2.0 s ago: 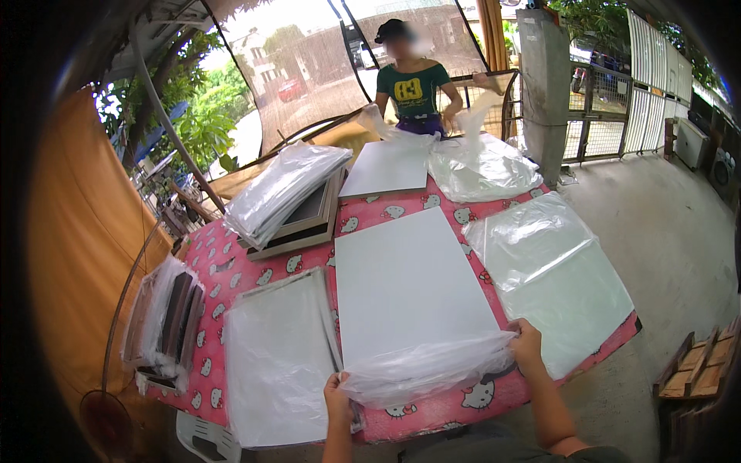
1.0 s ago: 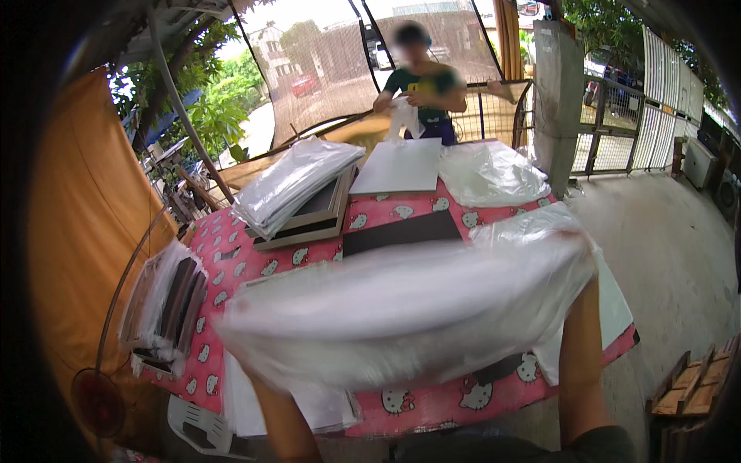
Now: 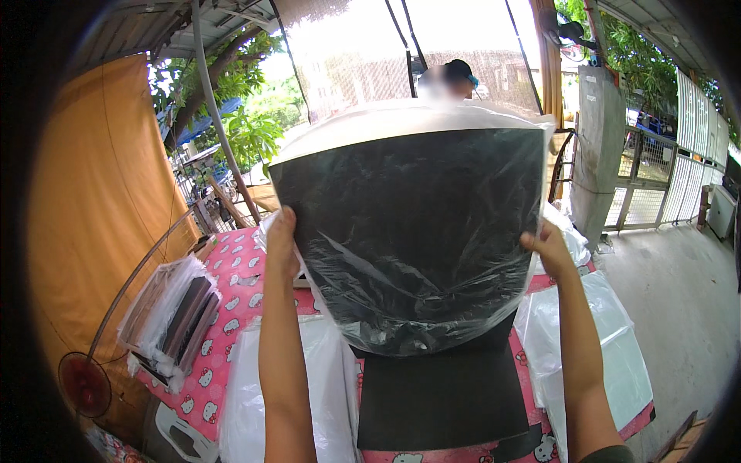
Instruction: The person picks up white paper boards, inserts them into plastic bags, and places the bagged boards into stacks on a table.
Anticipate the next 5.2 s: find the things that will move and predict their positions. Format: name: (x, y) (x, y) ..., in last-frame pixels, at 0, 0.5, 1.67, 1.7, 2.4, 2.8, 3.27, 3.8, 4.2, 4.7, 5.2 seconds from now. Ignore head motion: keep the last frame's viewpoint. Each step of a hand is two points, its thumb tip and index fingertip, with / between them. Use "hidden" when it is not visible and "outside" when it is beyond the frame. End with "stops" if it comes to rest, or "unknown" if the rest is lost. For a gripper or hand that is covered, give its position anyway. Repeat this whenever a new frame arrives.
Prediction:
white and black paper board: (415, 241) (415, 249) (418, 396) (407, 395) (302, 395) (304, 404) stops
clear plastic bag: (415, 231) (415, 247) (418, 396) (407, 395) (302, 395) (304, 404) stops
clear plastic bag: (585, 347) (585, 347) (585, 347) (585, 347) (585, 347) (590, 366) (483, 344) (449, 361) (442, 357) (465, 381) (438, 411)
left hand: (288, 206)/(303, 200) (313, 274)/(307, 267) outside/(311, 462) outside/(302, 459) (220, 445)/(209, 443) (442, 401)/(434, 373) (491, 369)/(496, 360) (412, 342)/(423, 338) (399, 343)/(396, 326) (442, 406)/(443, 404) (285, 375)/(311, 359)
right hand: (521, 236)/(519, 215) (525, 241)/(524, 235) outside/(506, 461) outside/(497, 460) (546, 445)/(559, 437) (638, 384)/(633, 388) (516, 391)/(523, 379) (507, 343)/(507, 343) (492, 363)/(503, 349) (525, 377)/(515, 382) (537, 424)/(524, 417)

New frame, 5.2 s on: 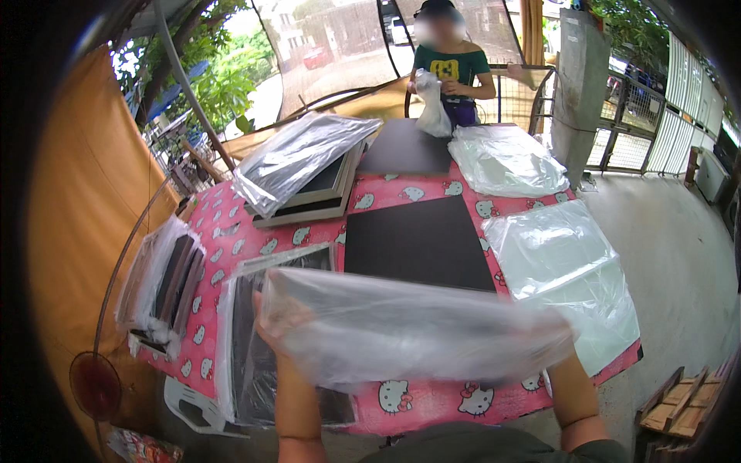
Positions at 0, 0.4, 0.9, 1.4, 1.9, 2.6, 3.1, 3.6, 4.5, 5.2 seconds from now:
white and black paper board: (419, 266) (419, 266) (419, 266) (419, 266) (419, 266) (422, 294) (427, 328) (393, 174) (387, 139) (430, 323)
clear plastic bag: (415, 330) (382, 375) (398, 368) (437, 364) (454, 364) (428, 370) (428, 409) (387, 157) (383, 136) (422, 274)
left hand: (257, 299)/(280, 279) (264, 342)/(282, 322) (285, 344)/(312, 338) (315, 320)/(339, 312) (348, 364)/(363, 364) (352, 361)/(351, 365) (335, 405)/(332, 400) (237, 178)/(246, 170) (307, 187)/(306, 185) (348, 301)/(325, 267)
right hand: (517, 342)/(502, 336) (505, 369)/(492, 361) (502, 358)/(497, 355) (510, 353)/(504, 342) (531, 340)/(524, 335) (511, 351)/(516, 338) (524, 383)/(520, 374) (544, 115)/(536, 111) (485, 168)/(484, 161) (500, 289)/(498, 266)

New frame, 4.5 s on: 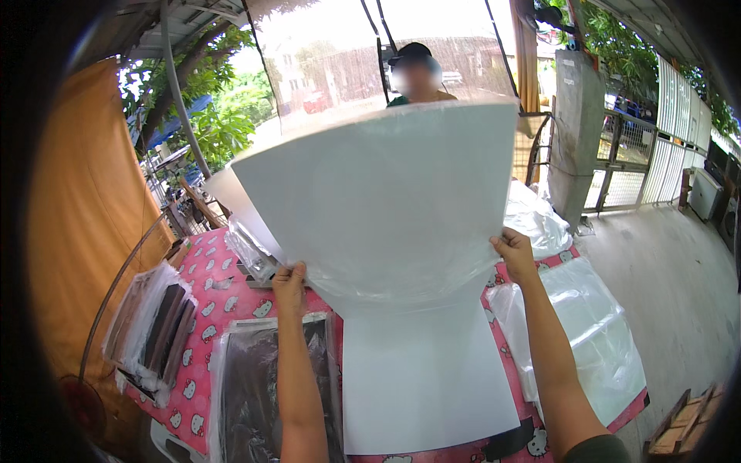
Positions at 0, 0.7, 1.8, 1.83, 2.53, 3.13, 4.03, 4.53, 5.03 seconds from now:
white and black paper board: (388, 214) (434, 405) (306, 414) (300, 414) (274, 415) stops
clear plastic bag: (382, 206) (423, 353) (305, 410) (300, 410) (274, 412) stops
clear plastic bag: (573, 333) (573, 333) (573, 333) (573, 333) (570, 353) (563, 356) (435, 404) (480, 441) (448, 417)
clear plastic bag: hidden hidden hidden hidden hidden hidden (574, 318) (582, 376) (582, 376)
left hand: (301, 264)/(300, 261) (347, 380)/(322, 346) outside outside (216, 433)/(208, 425) (530, 384)/(535, 374) (292, 338)/(301, 336) (446, 381)/(467, 363) (358, 349)/(367, 339)
right hand: (492, 243)/(490, 234) (506, 365)/(504, 343) outside outside (580, 383)/(595, 369) (578, 383)/(585, 369) (577, 385)/(576, 377) (490, 391)/(489, 344) (478, 352)/(482, 349)

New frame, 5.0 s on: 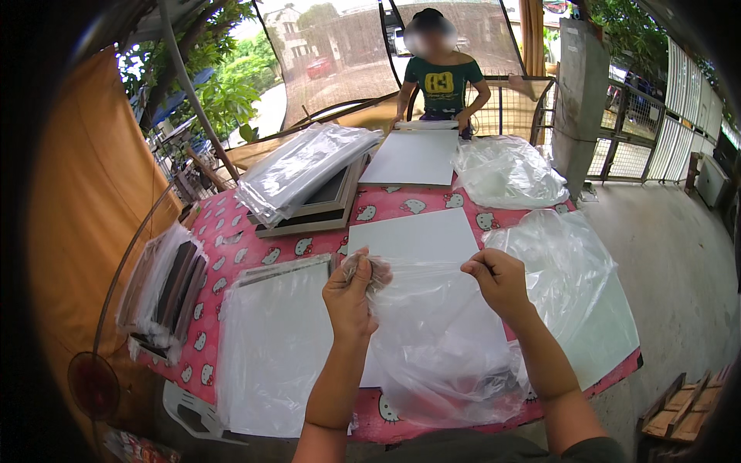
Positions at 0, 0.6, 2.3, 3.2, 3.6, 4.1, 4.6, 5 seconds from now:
white and black paper board: (419, 284) (419, 284) (419, 284) (426, 296) (421, 298) (397, 154) (388, 150) (399, 230)
clear plastic bag: (440, 336) (469, 343) (413, 365) (425, 384) (427, 355) (388, 111) (381, 135) (388, 182)
left hand: (357, 256)/(366, 250) (374, 340)/(380, 341) (311, 352)/(325, 355) (323, 382)/(329, 384) (299, 341)/(304, 332) (298, 190)/(302, 188) (321, 204)/(320, 200) (307, 240)/(289, 221)
right hand: (467, 267)/(471, 265) (512, 323)/(503, 334) (501, 360)/(501, 353) (507, 368)/(509, 364) (529, 313)/(515, 306) (489, 154)/(491, 164) (484, 185)/(482, 172) (490, 232)/(490, 213)

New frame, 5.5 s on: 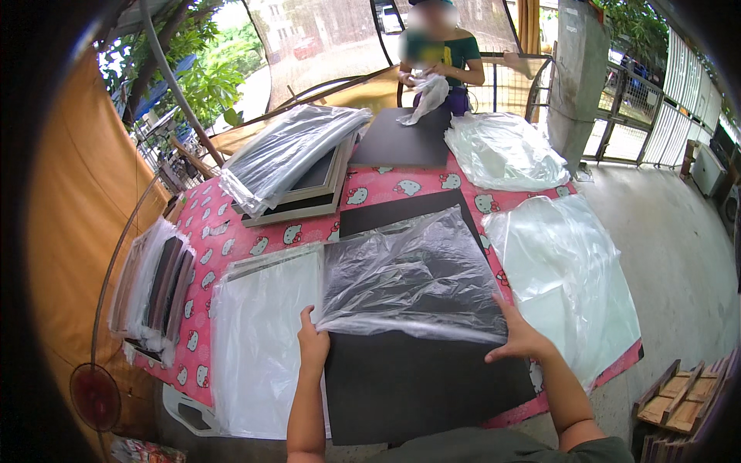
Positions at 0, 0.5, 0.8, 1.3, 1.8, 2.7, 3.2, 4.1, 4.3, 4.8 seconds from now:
white and black paper board: (419, 326) (427, 319) (373, 323) (278, 351) (291, 401) stops
clear plastic bag: (411, 278) (429, 315) (371, 322) (277, 348) (291, 390) stops
clear plastic bag: (553, 278) (553, 278) (553, 278) (553, 278) (567, 291) (493, 295) (495, 301) (292, 311) (330, 309) (459, 357)
clear plastic bag: hidden hidden hidden hidden hidden (586, 276) (588, 277) (667, 274) (588, 298) (588, 298)
left hand: (322, 329)/(309, 307) (333, 420)/(322, 400) (295, 417)/(298, 421) (224, 435)/(227, 432) (306, 352)/(293, 333) (384, 238)/(390, 232) (407, 262)/(413, 251) (304, 240)/(305, 239) (403, 293)/(405, 284) (443, 316)/(443, 306)
right hand: (498, 335)/(501, 292) (525, 400)/(524, 375) (470, 415)/(464, 385) (367, 440)/(349, 419) (563, 363)/(574, 346) (567, 236)/(571, 233) (570, 238)/(571, 234) (596, 302)/(595, 298) (591, 362)/(594, 331) (492, 316)/(499, 307)

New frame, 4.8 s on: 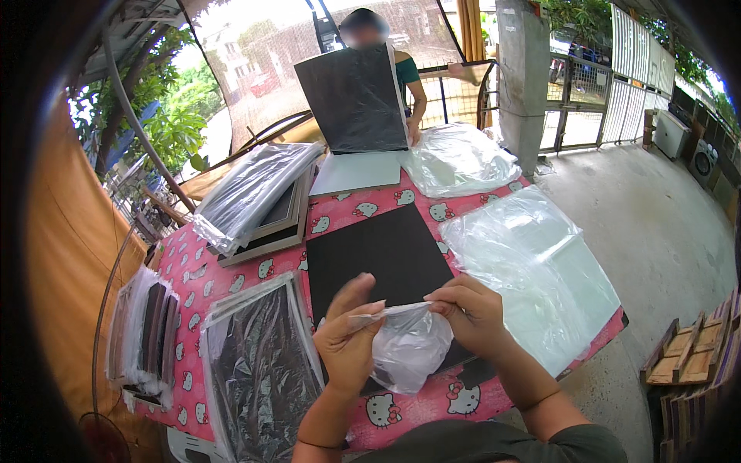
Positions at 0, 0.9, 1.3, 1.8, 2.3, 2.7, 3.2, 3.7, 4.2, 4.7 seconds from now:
clear plastic bag: (408, 345) (399, 328) (404, 327) (400, 331) (407, 337) (434, 361) (442, 372) (463, 368) (464, 358) (399, 361)
left hand: (383, 309)/(381, 300) (373, 297)/(364, 282) (351, 292)/(348, 277) (337, 297)/(344, 299) (407, 345)/(412, 339) (334, 330)/(349, 334) (311, 378)/(327, 374) (321, 362)/(333, 362) (331, 379)/(338, 386) (305, 379)/(313, 374)
right hand: (432, 304)/(435, 295) (439, 284)/(444, 271) (438, 294)/(441, 279) (429, 301)/(431, 299) (470, 270)/(462, 280) (475, 378)/(461, 374) (509, 311)/(489, 307) (522, 284)/(505, 291) (502, 360)/(492, 349) (503, 341)/(493, 340)

